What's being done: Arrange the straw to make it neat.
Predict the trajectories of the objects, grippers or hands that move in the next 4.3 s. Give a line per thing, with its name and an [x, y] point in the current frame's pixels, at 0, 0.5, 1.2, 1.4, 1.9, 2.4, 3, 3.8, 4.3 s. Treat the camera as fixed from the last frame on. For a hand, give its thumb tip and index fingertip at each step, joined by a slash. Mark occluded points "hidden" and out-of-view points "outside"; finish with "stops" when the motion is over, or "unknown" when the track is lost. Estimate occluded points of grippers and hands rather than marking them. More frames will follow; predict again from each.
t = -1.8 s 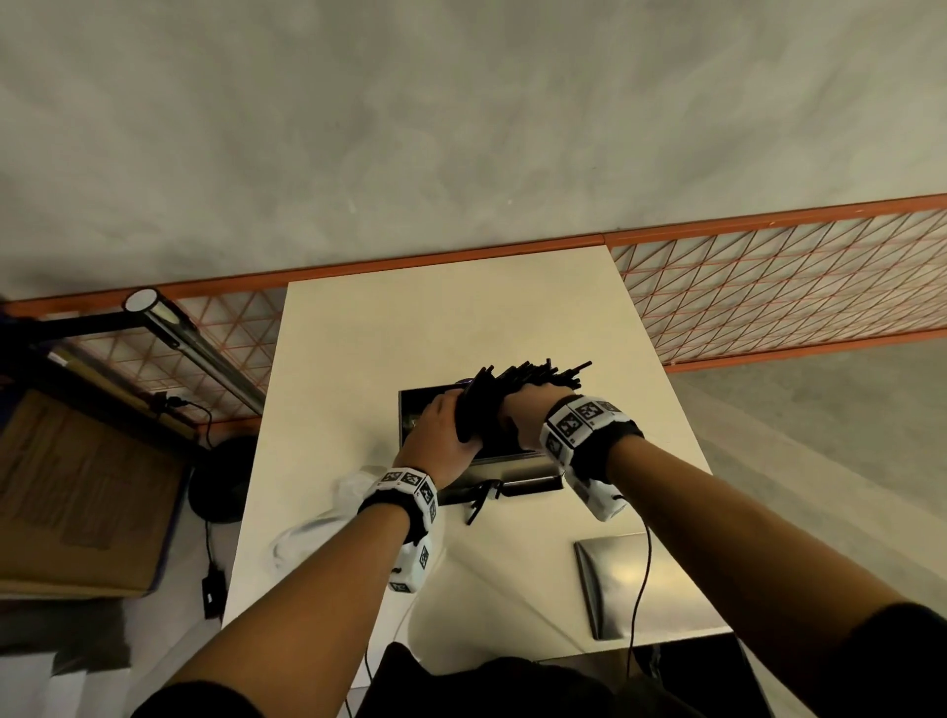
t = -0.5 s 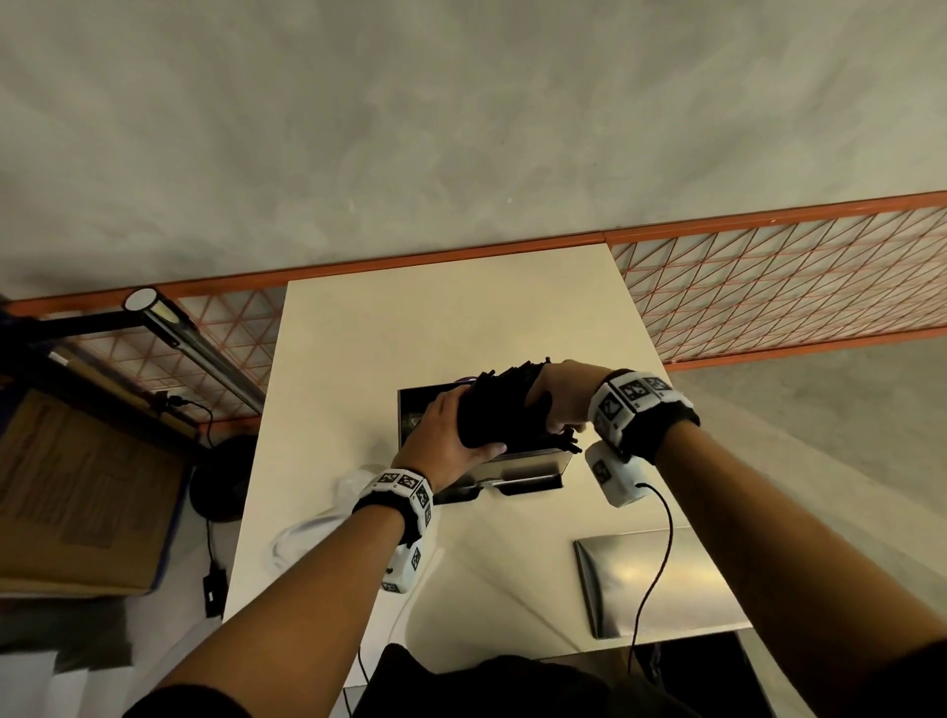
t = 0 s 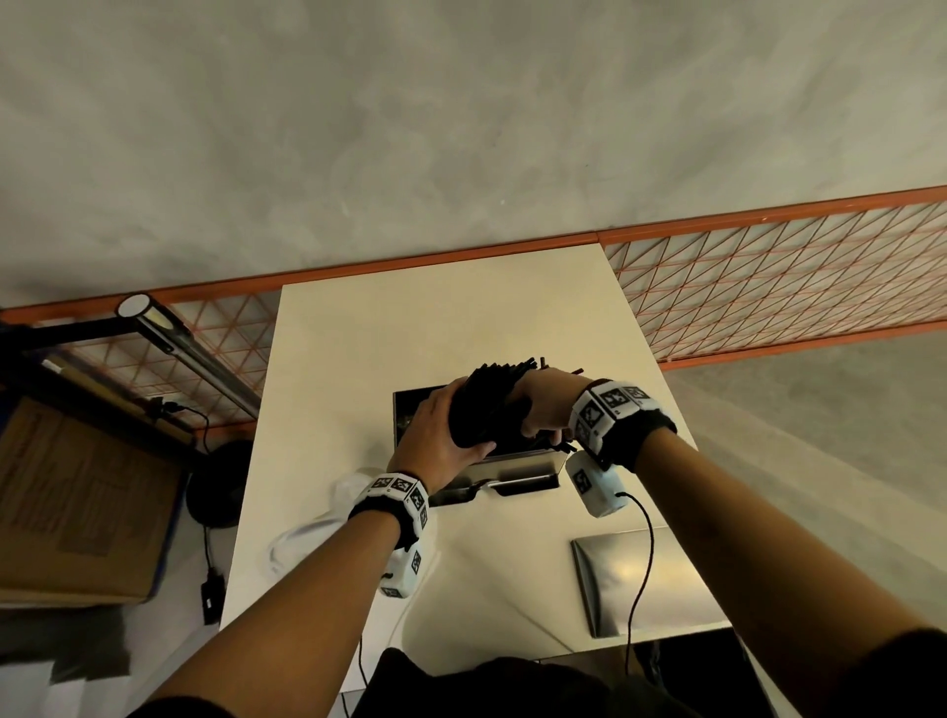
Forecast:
bundle of black straws: [496, 406] [516, 412] [515, 412] [515, 412] [508, 399] [503, 399] [493, 407] stops
left hand: [490, 444]/[463, 381] [480, 439]/[479, 387] [493, 437]/[465, 394] [488, 436]/[464, 396] [482, 438]/[463, 399] [481, 434]/[462, 397] [481, 421]/[467, 387] [480, 432]/[465, 391] [471, 441]/[467, 395]
right hand: [530, 427]/[509, 416] [547, 354]/[557, 349] [568, 377]/[558, 352] [583, 383]/[570, 375] [509, 451]/[491, 435] [505, 449]/[501, 444] [523, 415]/[516, 410] [527, 424]/[518, 410] [496, 431]/[483, 417]

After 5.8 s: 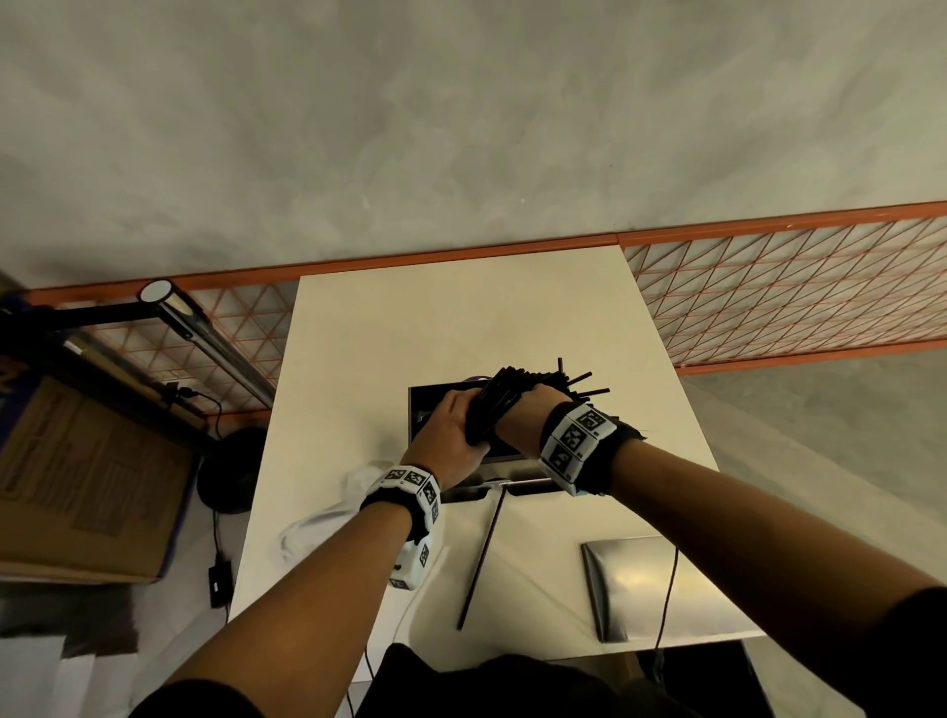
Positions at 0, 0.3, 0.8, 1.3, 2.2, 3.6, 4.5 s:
bundle of black straws: [503, 397] [502, 399] [532, 413] [522, 414] [530, 413] [528, 414] [520, 414]
single black straw: [482, 558] [482, 558] [482, 558] [482, 558] [476, 583] hidden hidden
left hand: [487, 438]/[483, 391] [501, 443]/[483, 384] [492, 434]/[492, 386] [518, 457]/[482, 384] stops
right hand: [503, 421]/[495, 410] [504, 415]/[500, 408] [573, 361]/[569, 352] [561, 391]/[561, 382] [473, 556]/[472, 550] [566, 363]/[561, 350] [538, 439]/[547, 417]

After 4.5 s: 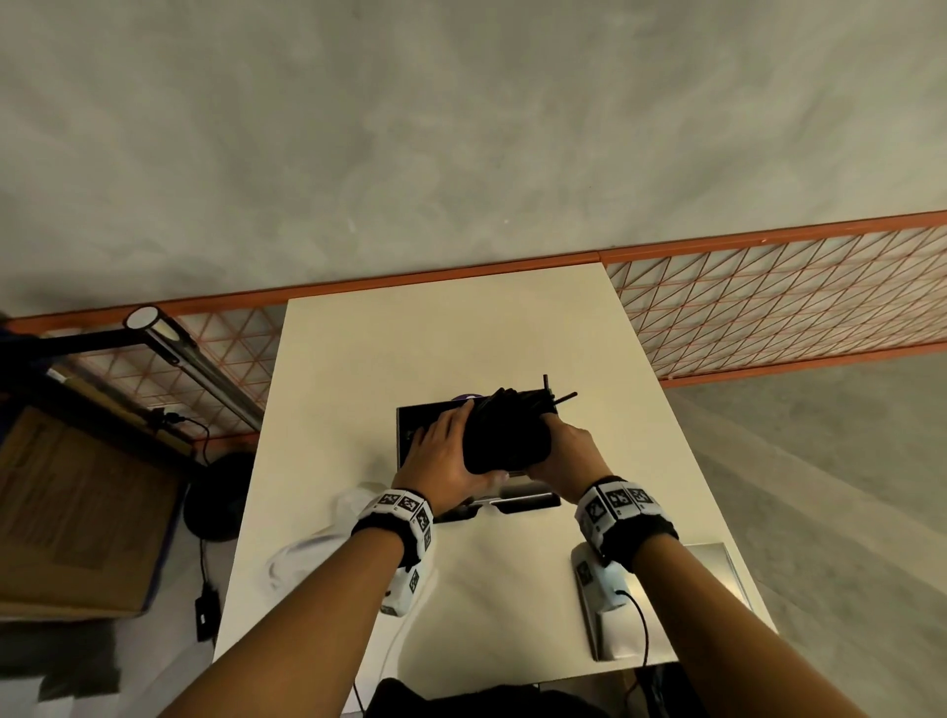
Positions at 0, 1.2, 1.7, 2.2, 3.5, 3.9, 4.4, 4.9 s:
single black straw: hidden hidden hidden hidden [560, 378] [526, 361] hidden hidden
left hand: [506, 473]/[470, 402] [501, 466]/[468, 399] [494, 461]/[469, 396] [489, 453]/[473, 411] [505, 467]/[470, 407] [503, 468]/[468, 402] [489, 450]/[478, 406] [512, 447]/[493, 394]
right hand: [526, 456]/[534, 433] [514, 463]/[514, 436] [530, 424]/[522, 427] [570, 405]/[560, 409] [576, 330]/[571, 330] [569, 310]/[570, 297] [526, 389]/[519, 386] [550, 415]/[545, 418]

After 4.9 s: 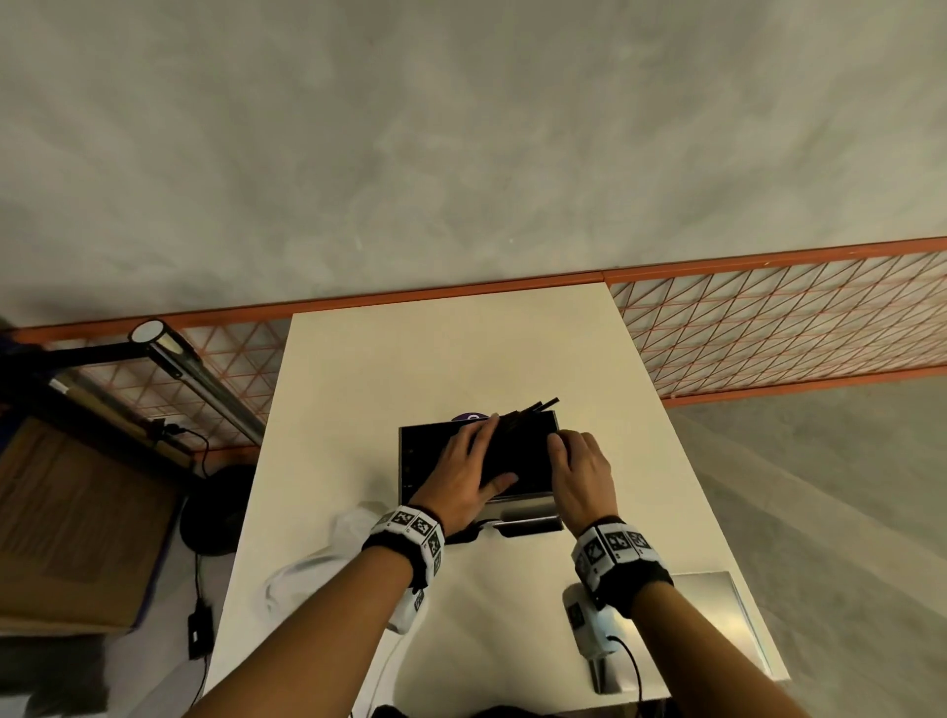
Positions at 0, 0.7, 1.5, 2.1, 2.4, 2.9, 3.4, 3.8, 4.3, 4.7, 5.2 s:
bundle of black straws: [518, 449] [509, 454] [500, 450] [496, 446] stops
left hand: [514, 470]/[496, 416] [506, 496]/[475, 423] [506, 496]/[475, 422] [504, 489]/[471, 416] [500, 484]/[466, 411] [489, 480]/[471, 412] stops
right hand: [553, 439]/[549, 442] [532, 488]/[541, 454] [512, 482]/[519, 441] [527, 476]/[519, 464] [529, 448]/[520, 446] [521, 443]/[517, 453] [512, 490]/[514, 460] [483, 519]/[496, 466] [491, 500]/[520, 460] [497, 524]/[501, 468] [505, 509]/[509, 464]

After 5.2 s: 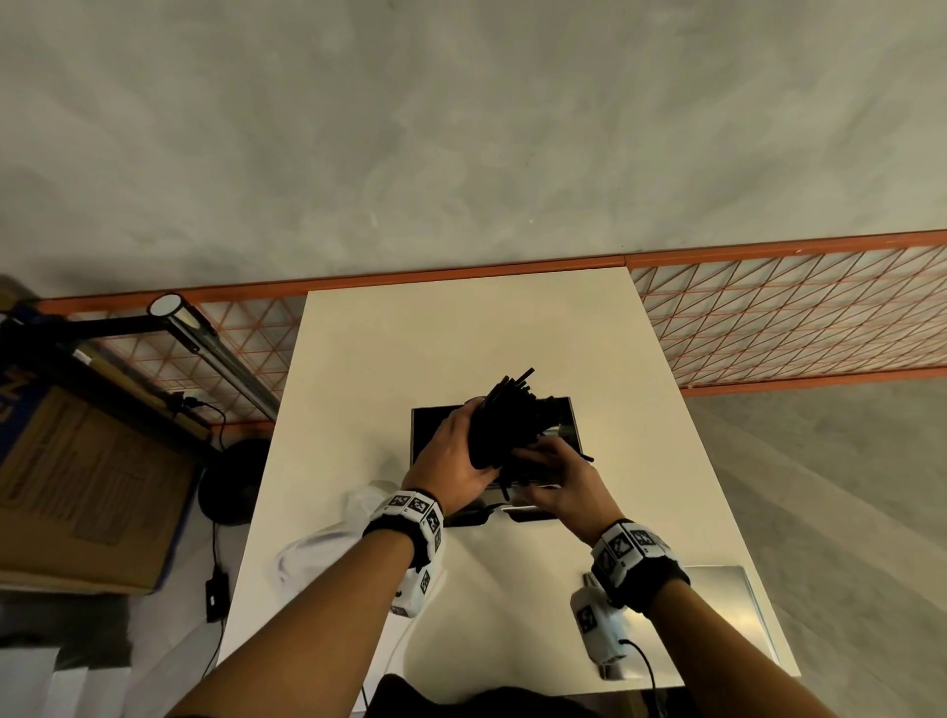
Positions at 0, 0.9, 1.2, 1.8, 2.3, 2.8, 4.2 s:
left hand: [501, 463]/[480, 398] [511, 465]/[482, 398] [507, 468]/[479, 397] [495, 459]/[485, 398] [519, 476]/[472, 395] [500, 455]/[470, 399] [501, 462]/[488, 404]
right hand: [517, 494]/[523, 450] [526, 458]/[522, 453] [535, 438]/[528, 440] [535, 436]/[562, 403] [526, 392]/[519, 392] [546, 398]/[527, 412] [549, 462]/[558, 465]

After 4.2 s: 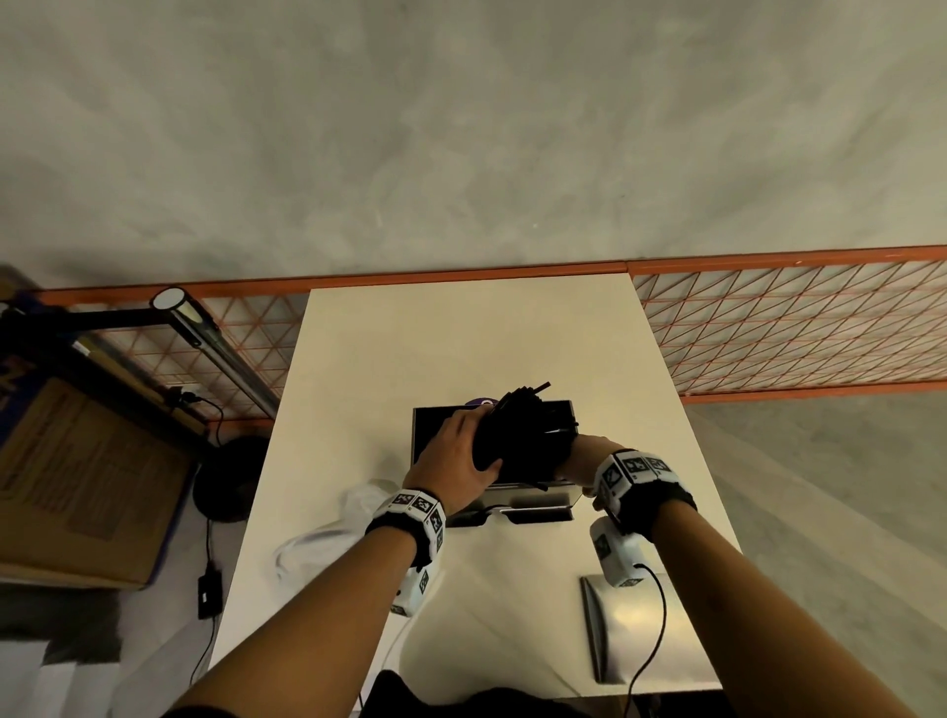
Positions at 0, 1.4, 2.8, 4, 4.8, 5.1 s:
bundle of black straws: [524, 434] [519, 429] [527, 429] [544, 438] [515, 435] [518, 440]
left hand: [502, 463]/[490, 406] [516, 470]/[480, 399] [524, 464]/[492, 398] [514, 468]/[522, 405] [515, 472]/[491, 403] [500, 477]/[500, 405]
right hand: [550, 464]/[559, 468] [555, 440]/[546, 456] [564, 425]/[560, 433] [594, 450]/[580, 463] [545, 428]/[560, 405] [557, 414]/[569, 394]

